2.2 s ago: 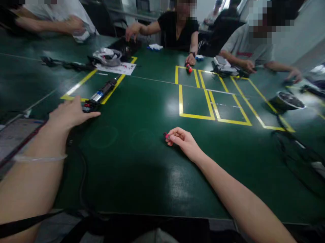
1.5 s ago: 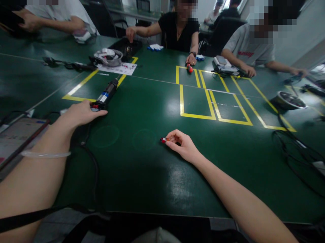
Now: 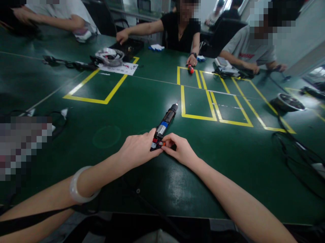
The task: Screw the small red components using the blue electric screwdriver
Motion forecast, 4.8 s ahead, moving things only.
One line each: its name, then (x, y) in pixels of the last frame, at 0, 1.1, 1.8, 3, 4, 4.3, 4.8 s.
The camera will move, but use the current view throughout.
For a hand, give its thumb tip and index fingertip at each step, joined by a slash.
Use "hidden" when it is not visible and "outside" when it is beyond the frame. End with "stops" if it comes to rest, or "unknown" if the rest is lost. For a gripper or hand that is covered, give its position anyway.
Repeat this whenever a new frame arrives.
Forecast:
blue and black electric screwdriver: (164, 126) (156, 115) (106, 96) stops
small red component: (161, 143) (148, 130) (98, 109) (106, 99) (161, 147) (161, 147) (167, 142)
left hand: (162, 147)/(156, 136) (152, 132)/(143, 123) (106, 111)/(91, 103) (111, 105)/(106, 102) (161, 151)/(158, 148) (161, 150)/(157, 147) (156, 142)/(157, 136)
right hand: (163, 148)/(163, 144) (171, 145)/(166, 143) (171, 145)/(166, 142) (171, 145)/(166, 144) (162, 152)/(164, 148) (163, 152)/(164, 147) (169, 141)/(168, 141)

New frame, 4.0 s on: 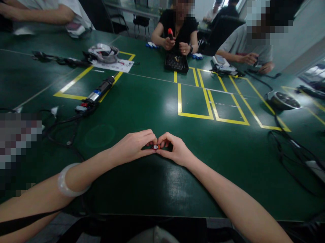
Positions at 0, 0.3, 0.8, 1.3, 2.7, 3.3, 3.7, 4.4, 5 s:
blue and black electric screwdriver: (97, 94) (97, 94) (97, 94) (97, 94) (161, 123) (162, 125) (164, 125) (167, 123) (131, 101)
small red component: (156, 146) (156, 146) (161, 142) (161, 141) (159, 140) (156, 140) (157, 139) (155, 138) (119, 114)
left hand: (156, 150)/(153, 147) (156, 149)/(151, 146) (151, 141)/(152, 135) (103, 108)/(83, 100) (153, 145)/(148, 136) (154, 145)/(150, 131) (157, 145)/(152, 124) (156, 140)/(151, 128) (125, 115)/(112, 109)
right hand: (157, 151)/(159, 147) (157, 152)/(158, 147) (163, 140)/(163, 140) (163, 144)/(164, 139) (161, 145)/(160, 144) (158, 144)/(157, 144) (161, 143)/(156, 143) (167, 141)/(163, 142) (168, 141)/(165, 143)

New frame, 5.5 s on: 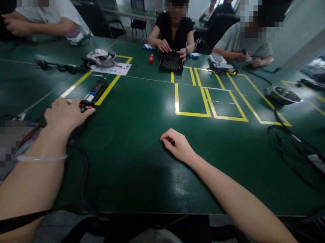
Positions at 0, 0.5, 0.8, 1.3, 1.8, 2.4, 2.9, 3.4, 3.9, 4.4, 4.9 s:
blue and black electric screwdriver: (94, 94) (90, 93) (90, 93) (90, 93) (90, 93) (90, 93) (90, 93) (91, 95) (100, 98) (140, 112) (153, 120)
small red component: (89, 107) (91, 107) (89, 99) (154, 139) (155, 143) (155, 142) (155, 142) (155, 142) (156, 142) (155, 141) (156, 138)
left hand: (97, 106)/(80, 103) (96, 110)/(85, 106) (96, 104)/(89, 102) (151, 143)/(155, 140) (153, 149)/(152, 146) (153, 147)/(155, 145) (134, 123)/(134, 119) (98, 112)/(75, 110) (108, 115)/(89, 117) (138, 129)/(127, 125) (150, 140)/(149, 122)
right hand: (165, 140)/(161, 142) (164, 141)/(161, 142) (164, 141)/(161, 142) (157, 144)/(157, 141) (156, 148)/(157, 144) (156, 144)/(157, 143) (158, 145)/(156, 138) (159, 146)/(155, 141) (158, 146)/(156, 142) (157, 144)/(156, 141) (158, 141)/(159, 140)

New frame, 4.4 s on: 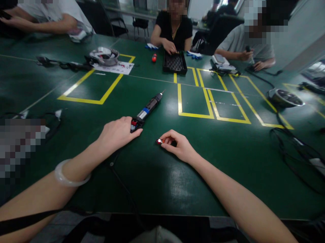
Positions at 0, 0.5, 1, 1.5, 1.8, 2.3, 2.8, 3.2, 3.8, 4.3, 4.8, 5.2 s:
blue and black electric screwdriver: (146, 112) (158, 121) (159, 125) (159, 125) (159, 123) (159, 122) (149, 114) (119, 102) (93, 93) stops
small red component: (159, 142) (160, 139) (159, 140) (157, 140) (156, 140) (155, 138) (142, 129) (114, 115) (87, 107) (88, 108) (84, 100) (147, 128)
left hand: (141, 129)/(130, 124) (154, 141)/(153, 122) (155, 145)/(154, 127) (155, 145)/(154, 127) (159, 144)/(154, 125) (156, 140)/(150, 130) (146, 130)/(138, 122) (122, 113)/(108, 108) (94, 105)/(79, 99) (96, 111)/(85, 106) (92, 103)/(84, 102) (146, 133)/(148, 127)

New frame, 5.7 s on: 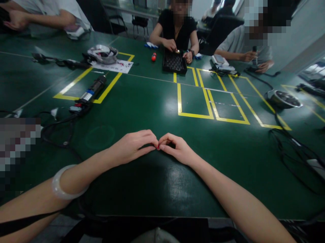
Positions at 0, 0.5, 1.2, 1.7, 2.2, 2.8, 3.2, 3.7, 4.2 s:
blue and black electric screwdriver: (90, 93) (90, 93) (90, 93) (91, 92) (121, 102) (159, 122) (161, 124) (160, 125) (159, 122)
small red component: (158, 146) (158, 145) (165, 137) (170, 134) (169, 134) (161, 141) (157, 143) (155, 142) (152, 139)
left hand: (154, 147)/(157, 149) (156, 148)/(156, 146) (103, 107)/(84, 98) (100, 112)/(75, 112) (125, 117)/(111, 110) (153, 144)/(149, 131) (155, 146)/(151, 132) (158, 144)/(151, 132) (153, 141)/(146, 131)
right hand: (159, 147)/(159, 146) (159, 152)/(160, 145) (166, 140)/(167, 136) (173, 133)/(171, 132) (170, 138)/(169, 132) (161, 145)/(163, 144) (159, 147)/(157, 146) (164, 146)/(156, 145) (166, 142)/(161, 142)

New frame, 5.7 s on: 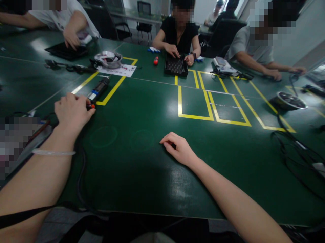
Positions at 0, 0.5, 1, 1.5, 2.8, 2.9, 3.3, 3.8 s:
blue and black electric screwdriver: (96, 92) (96, 92) (96, 92) (96, 92) (100, 96) (107, 99) (142, 113) (160, 127)
small red component: (92, 106) (132, 115) (157, 143) (159, 144) (159, 143) (159, 143) (159, 142) (156, 144)
left hand: (98, 104)/(87, 103) (133, 120)/(134, 115) (156, 147)/(159, 143) (156, 149)/(158, 147) (109, 110)/(90, 109) (114, 114)/(96, 111) (142, 130)/(134, 121) (154, 147)/(150, 137)
right hand: (166, 144)/(161, 145) (165, 144)/(161, 146) (158, 148)/(160, 144) (159, 144)/(161, 145) (160, 147)/(160, 142) stops

